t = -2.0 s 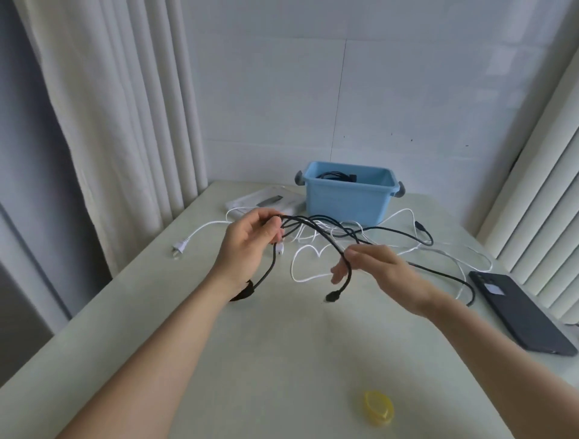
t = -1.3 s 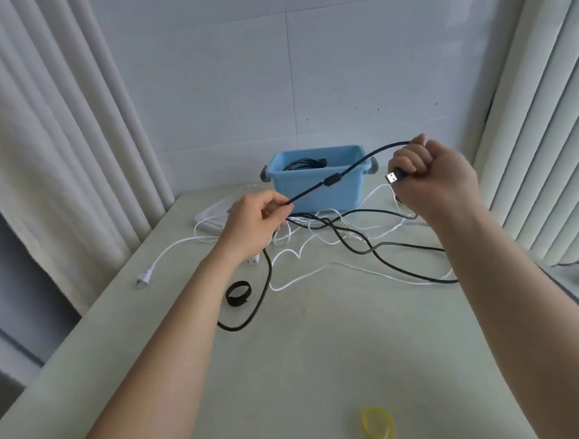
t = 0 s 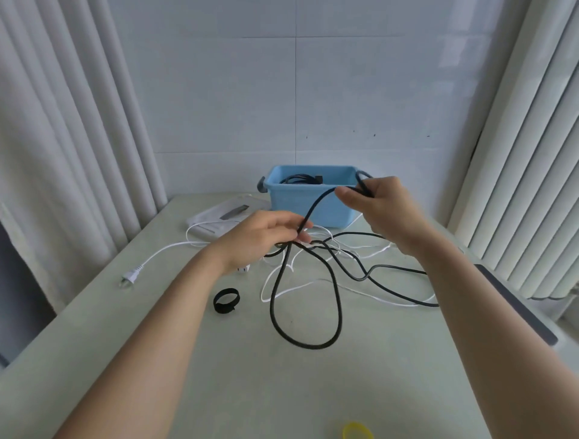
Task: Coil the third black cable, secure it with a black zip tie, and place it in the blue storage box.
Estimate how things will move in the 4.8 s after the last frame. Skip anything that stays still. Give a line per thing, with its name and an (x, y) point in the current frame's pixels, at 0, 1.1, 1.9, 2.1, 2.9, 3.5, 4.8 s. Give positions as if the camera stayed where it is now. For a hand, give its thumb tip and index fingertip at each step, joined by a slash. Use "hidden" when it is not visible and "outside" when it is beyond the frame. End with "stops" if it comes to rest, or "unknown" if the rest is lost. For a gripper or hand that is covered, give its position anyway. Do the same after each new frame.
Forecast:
black USB cable: (317, 251) (299, 220) (315, 241) (314, 243) (309, 253) (305, 246) (358, 245)
left hand: (293, 229)/(314, 226) (229, 221)/(228, 223) (292, 235)/(297, 211) (300, 226)/(303, 232) (285, 230)/(313, 220) (266, 196)/(286, 190) (330, 249)/(340, 248)
right hand: (337, 189)/(367, 209) (411, 181)/(426, 198) (369, 164)/(394, 190) (375, 157)/(392, 183) (329, 200)/(334, 221) (347, 169)/(365, 194) (430, 144)/(432, 156)

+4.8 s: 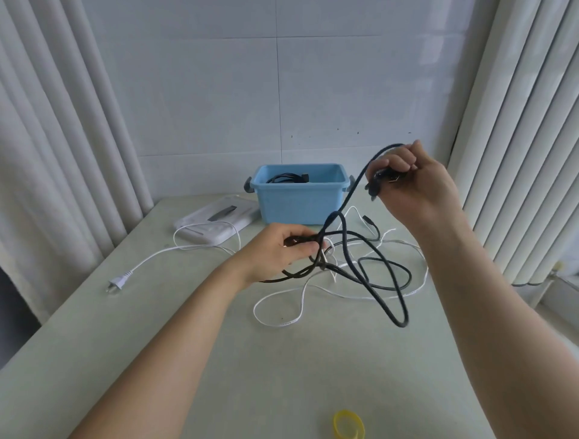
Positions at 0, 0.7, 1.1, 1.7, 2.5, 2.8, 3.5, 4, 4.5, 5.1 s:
black USB cable: (344, 240) (306, 220) (299, 218) (311, 231) (303, 208) (292, 244) (277, 239) (249, 232) (331, 230) (324, 260)
left hand: (316, 245)/(326, 244) (271, 206)/(269, 178) (257, 201)/(268, 194) (291, 221)/(292, 216) (254, 223)/(255, 223) (229, 220)/(243, 200) (255, 214)/(260, 217) (195, 236)/(193, 226) (317, 230)/(322, 223) (331, 241)/(316, 246)
right hand: (408, 140)/(410, 152) (341, 179)/(343, 190) (372, 149)/(373, 166) (310, 206)/(322, 227) (376, 152)/(371, 172) (320, 209)/(329, 226) (332, 219)/(343, 238) (383, 181)/(396, 201) (353, 184)/(352, 217) (323, 226)/(319, 250)

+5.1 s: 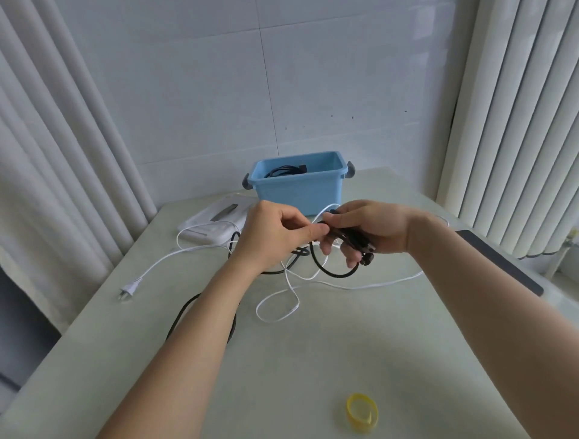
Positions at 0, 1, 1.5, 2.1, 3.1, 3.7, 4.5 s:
black USB cable: (326, 249) (311, 255) (305, 249) (294, 251) (320, 243) (305, 231) (314, 226)
left hand: (330, 229)/(316, 235) (311, 225)/(311, 232) (295, 261)/(301, 258) (304, 225)/(302, 229) (301, 258)/(309, 249) (282, 205)/(286, 200) (286, 233)/(285, 230)
right hand: (321, 216)/(320, 239) (315, 210)/(330, 223) (401, 154)/(399, 155) (309, 204)/(312, 229) (407, 149)/(407, 148) (308, 209)/(329, 235) (328, 182)/(345, 200)

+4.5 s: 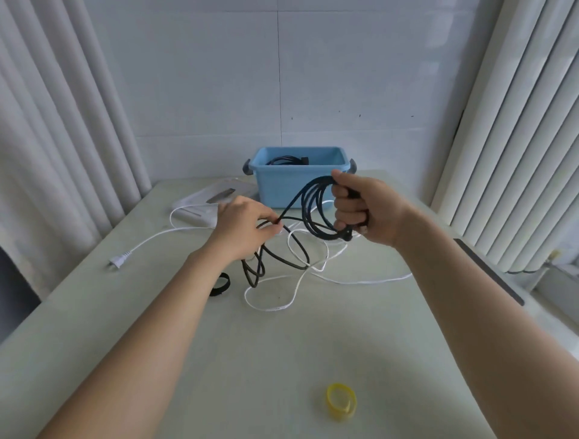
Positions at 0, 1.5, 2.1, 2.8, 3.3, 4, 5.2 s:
black USB cable: (312, 217) (300, 214) (376, 176) (307, 219) (354, 166) (369, 199) (319, 205)
left hand: (283, 221)/(282, 218) (267, 178)/(270, 188) (307, 255)/(318, 241) (271, 183)/(271, 180) (292, 253)/(293, 246) (284, 202)/(277, 225) (294, 193)/(314, 195)
right hand: (332, 174)/(346, 194) (322, 164)/(320, 196) (385, 131)/(384, 148) (304, 195)/(322, 214) (402, 124)/(387, 142) (351, 161)/(351, 189) (327, 174)/(333, 200)

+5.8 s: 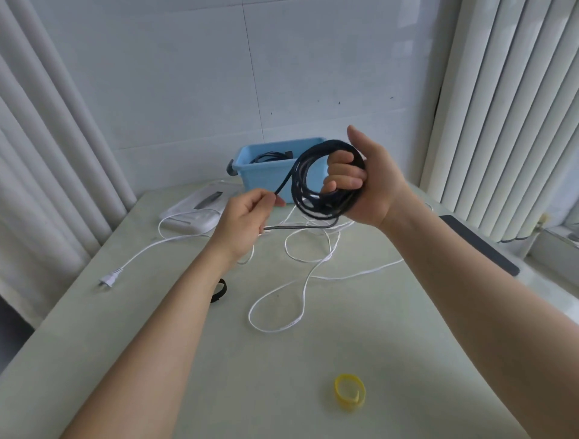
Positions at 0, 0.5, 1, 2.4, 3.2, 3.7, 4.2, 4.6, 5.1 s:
black USB cable: (324, 181) (372, 146) (309, 178) (354, 171) (282, 226) (275, 256) (306, 281) (306, 275) (307, 267)
black strap tie: (219, 291) (219, 291) (219, 291) (219, 291) (219, 291) (219, 291) (211, 291) (262, 286) (256, 284)
left hand: (269, 193)/(283, 206) (294, 219)/(301, 224) (304, 194)/(302, 196) (294, 221)/(287, 231) (292, 184)/(285, 190) (264, 209)/(264, 236) (223, 297)/(221, 290) (253, 293)/(260, 287) (261, 286)/(273, 280)
right hand: (348, 130)/(352, 161) (406, 117)/(402, 121) (284, 165)/(301, 200) (377, 130)/(367, 147) (277, 212)/(293, 226) (264, 231)/(276, 247) (296, 251)/(304, 267) (295, 257)/(297, 263) (298, 254)/(302, 260)

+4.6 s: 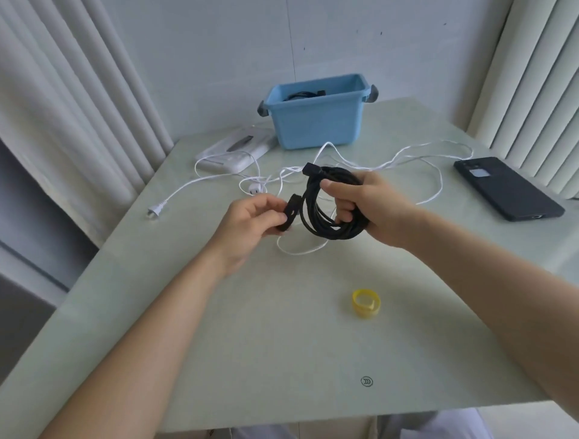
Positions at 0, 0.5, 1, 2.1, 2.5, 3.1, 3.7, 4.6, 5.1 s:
black USB cable: (333, 203) (334, 197) (334, 234) (313, 243) (310, 236) (305, 231) (299, 233) stops
black strap tie: (290, 212) (285, 210) (266, 196) (303, 188) (290, 182) (285, 188) stops
left hand: (282, 218)/(289, 213) (290, 213)/(301, 208) (275, 205)/(271, 187) (302, 240)/(303, 188) (302, 221)/(297, 189) (300, 210)/(299, 196) (290, 214)/(293, 205) (290, 213)/(298, 203) (295, 189)/(297, 198)
right hand: (323, 186)/(325, 192) (326, 183)/(329, 191) (323, 234)/(335, 232) (295, 231)/(308, 238) (297, 222)/(308, 232) (295, 215)/(317, 208) (311, 227)/(304, 200) (303, 211)/(296, 209) (297, 209)/(303, 210)

